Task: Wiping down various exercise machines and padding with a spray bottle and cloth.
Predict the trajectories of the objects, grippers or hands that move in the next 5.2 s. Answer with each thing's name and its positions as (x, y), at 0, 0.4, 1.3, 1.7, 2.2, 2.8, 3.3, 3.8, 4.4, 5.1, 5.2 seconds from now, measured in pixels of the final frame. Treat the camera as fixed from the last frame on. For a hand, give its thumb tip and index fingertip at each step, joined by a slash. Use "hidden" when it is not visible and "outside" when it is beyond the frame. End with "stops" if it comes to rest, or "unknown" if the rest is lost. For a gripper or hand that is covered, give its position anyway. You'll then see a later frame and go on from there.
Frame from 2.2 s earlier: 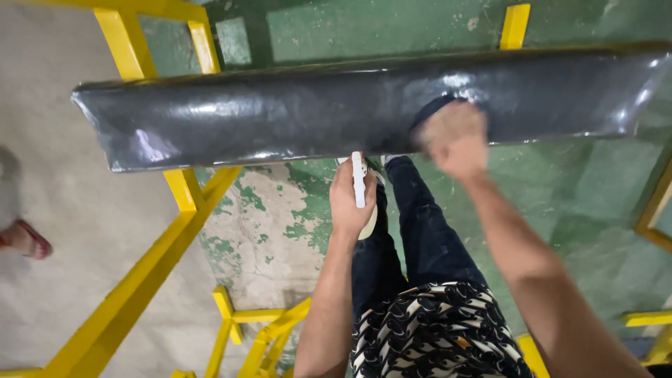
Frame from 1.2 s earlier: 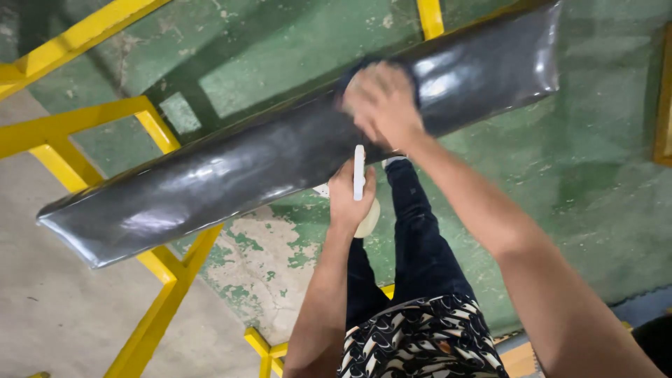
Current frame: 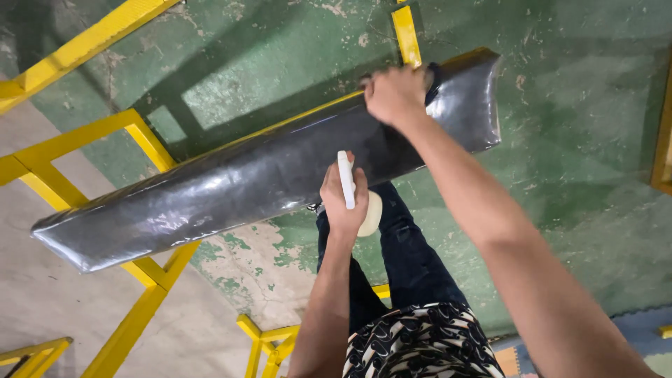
white spray bottle: (355, 197) (379, 187) (391, 197) (384, 202) (352, 220) (366, 239) (367, 238) (384, 211) (484, 236) (533, 243) (527, 235)
dark wiping cloth pad: (400, 81) (469, 67) (429, 149) (483, 100) (434, 156) (408, 164) (454, 141) (474, 81) (477, 139) (628, 103) (663, 95)
left hand: (356, 172)/(350, 157) (388, 163)/(385, 149) (403, 177)/(399, 162) (399, 184)/(393, 170) (367, 208)/(362, 195) (384, 226)/(383, 208) (385, 227)/(380, 214) (401, 196)/(395, 183) (510, 211)/(501, 189) (578, 197)/(559, 182) (578, 192)/(560, 170)
right hand: (369, 85)/(383, 89) (464, 72)/(467, 55) (425, 157)/(451, 137) (487, 103)/(496, 94) (424, 164)/(449, 152) (414, 164)/(421, 156) (417, 146)/(448, 125) (484, 77)/(494, 72) (488, 167)/(466, 142) (628, 109)/(614, 69) (665, 102)/(661, 57)

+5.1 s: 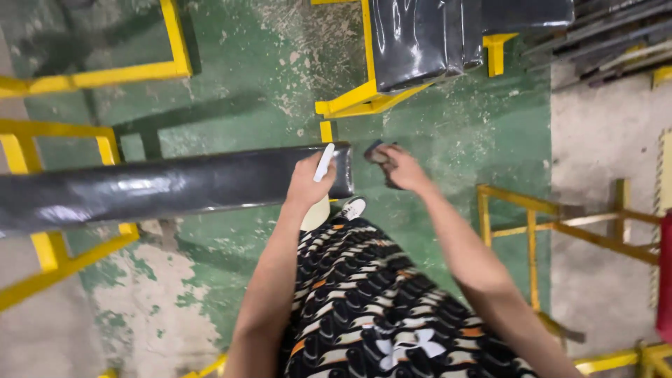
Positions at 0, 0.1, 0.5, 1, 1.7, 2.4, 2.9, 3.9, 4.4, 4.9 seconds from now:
white spray bottle: (319, 187) (315, 180) (361, 131) (412, 101) (415, 111) (381, 96) (359, 89) (427, 35) (424, 49) (416, 43)
dark wiping cloth pad: (384, 163) (392, 160) (432, 117) (444, 42) (424, 60) (410, 64) (382, 29) outside (435, 8) outside
left hand: (331, 165)/(329, 162) (328, 160)/(327, 155) (379, 109)/(379, 105) (424, 78)/(413, 68) (422, 85)/(409, 76) (389, 70)/(378, 67) (370, 64)/(356, 55) (433, 3)/(420, 16) (421, 19)/(414, 24) (413, 14)/(406, 20)
right hand: (384, 165)/(378, 147) (393, 163)/(389, 144) (433, 126)/(430, 103) (448, 66)/(440, 42) (422, 87)/(410, 75) (409, 90)/(397, 79) (369, 53)/(369, 44) outside (435, 38)/(426, 35) outside

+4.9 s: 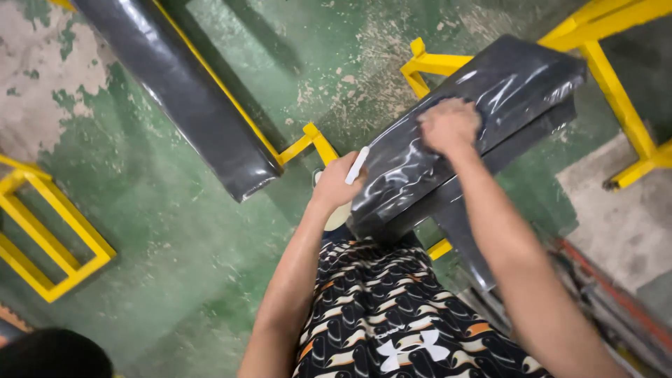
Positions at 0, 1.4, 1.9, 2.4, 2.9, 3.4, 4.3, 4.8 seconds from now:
white spray bottle: (345, 188) (419, 176) (439, 145) (460, 133) (483, 130) (505, 136) (519, 170) (520, 178)
dark wiping cloth pad: (454, 119) (470, 67) (492, 63) (487, 84) (540, 68) (571, 70) (515, 153) (539, 129)
left hand: (364, 172)/(360, 169) (436, 155)/(422, 153) (460, 126)/(449, 124) (480, 116)/(477, 109) (505, 121)/(498, 116) (528, 126)/(519, 120) (542, 162)/(534, 154) (541, 174)/(539, 161)
right hand: (426, 122)/(432, 114) (444, 72)/(451, 67) (476, 81)/(465, 76) (476, 103)/(465, 98) (509, 75)/(524, 56) (540, 77)/(563, 60) (493, 165)/(516, 144) (542, 132)/(535, 126)

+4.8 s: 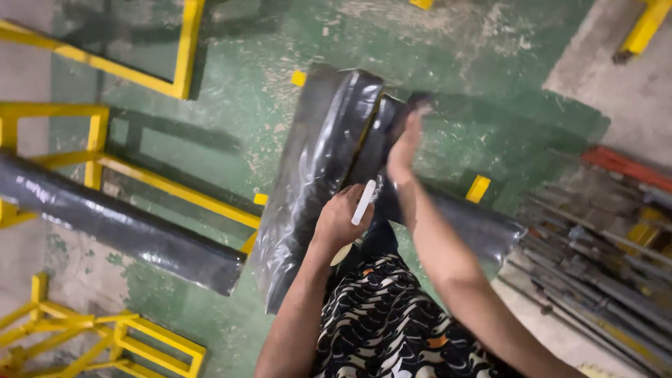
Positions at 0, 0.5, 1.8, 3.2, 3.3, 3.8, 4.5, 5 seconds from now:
white spray bottle: (352, 223) (378, 201) (320, 270) (350, 259) (349, 261) (338, 280) (297, 347) (287, 365)
dark wiping cloth pad: (413, 113) (399, 96) (369, 172) (377, 188) (388, 160) (368, 222) (319, 273) (336, 237)
left hand: (371, 206)/(368, 191) (394, 185)/(391, 175) (334, 254)/(328, 249) (363, 242)/(357, 231) (360, 247)/(355, 233) (349, 262)/(341, 255) (305, 334)/(302, 324) (295, 351)/(290, 341)
right hand: (411, 119)/(412, 109) (412, 101)/(398, 96) (362, 178)/(381, 159) (383, 179)/(365, 172) (395, 150)/(374, 144) (372, 208)/(359, 212) (314, 290)/(316, 269) (327, 245)/(337, 229)

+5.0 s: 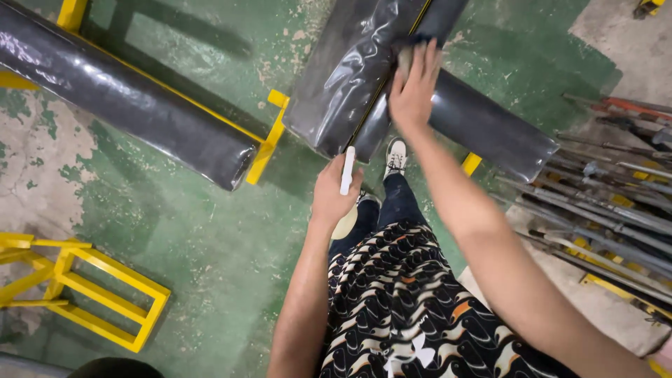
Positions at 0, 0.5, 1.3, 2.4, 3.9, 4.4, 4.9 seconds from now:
white spray bottle: (345, 191) (349, 193) (365, 188) (439, 140) (438, 122) (432, 125) (457, 120)
dark wiping cloth pad: (414, 56) (402, 111) (382, 133) (488, 108) (461, 92) (461, 84) (493, 102)
left hand: (359, 172)/(352, 162) (366, 175)/(356, 169) (380, 174)/(374, 162) (446, 124)/(439, 124) (446, 111)/(435, 99) (443, 117)/(436, 106) (470, 113)/(465, 100)
right hand: (400, 68)/(418, 42) (411, 97)/(407, 93) (392, 111)/(369, 109) (495, 103)/(492, 99) (449, 99)/(456, 82) (446, 92)/(454, 73) (478, 99)/(485, 94)

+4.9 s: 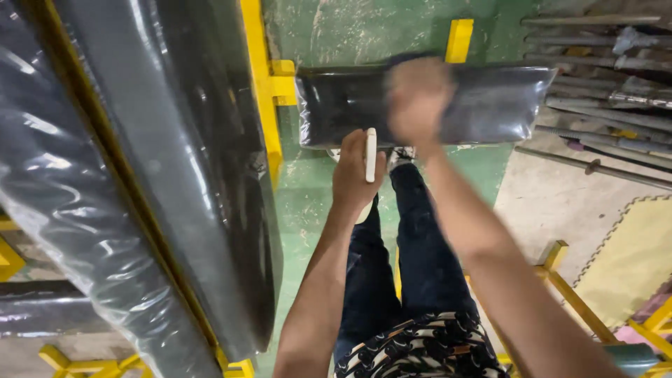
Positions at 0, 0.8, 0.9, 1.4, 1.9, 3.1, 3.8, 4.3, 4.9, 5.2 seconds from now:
white spray bottle: (368, 174) (406, 167) (413, 166) (441, 166) (489, 157) (511, 167) (427, 180) (349, 207) (314, 222) (317, 221)
dark wiping cloth pad: (417, 80) (433, 125) (472, 120) (442, 123) (520, 76) (526, 118) (435, 146) (349, 142) (324, 119) hidden
left hand: (381, 154)/(365, 133) (423, 146)/(416, 126) (430, 145)/(421, 122) (459, 147)/(453, 129) (510, 141)/(506, 117) (532, 158)/(534, 136) (450, 171)/(446, 145) (354, 186)/(343, 169) (310, 196)/(304, 190) (310, 192)/(308, 186)
right hand: (394, 89)/(400, 71) (418, 151)/(405, 132) (452, 138)/(444, 122) (423, 148)/(417, 122) (487, 72)/(497, 52) (518, 120)/(541, 115) (446, 136)/(439, 142) (348, 167)/(354, 159) (300, 156)/(292, 135) (295, 148)/(286, 122)

